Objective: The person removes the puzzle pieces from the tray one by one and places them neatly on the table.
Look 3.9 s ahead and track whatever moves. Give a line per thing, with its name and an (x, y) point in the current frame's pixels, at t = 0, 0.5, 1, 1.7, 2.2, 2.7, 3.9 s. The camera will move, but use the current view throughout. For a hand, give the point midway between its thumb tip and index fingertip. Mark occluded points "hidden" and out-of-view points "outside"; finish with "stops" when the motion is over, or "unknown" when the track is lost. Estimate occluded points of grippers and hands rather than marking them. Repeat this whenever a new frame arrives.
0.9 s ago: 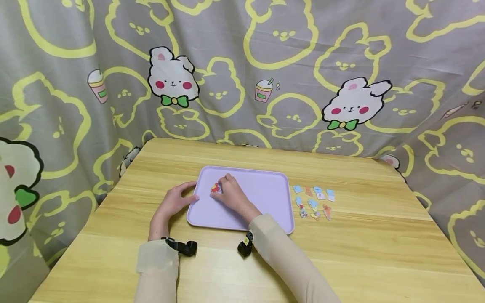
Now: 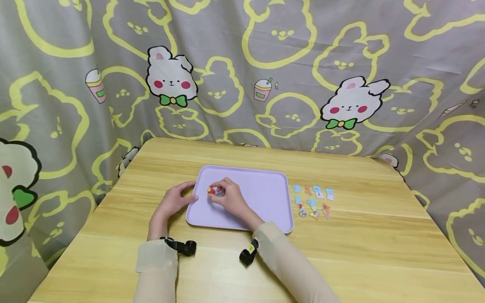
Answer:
red and yellow puzzle piece: (214, 191) (216, 192) (227, 191) (252, 192) (272, 194) (295, 196) (336, 206)
right hand: (209, 192) (212, 192) (223, 192) (249, 193) (269, 195) (292, 197) (336, 208)

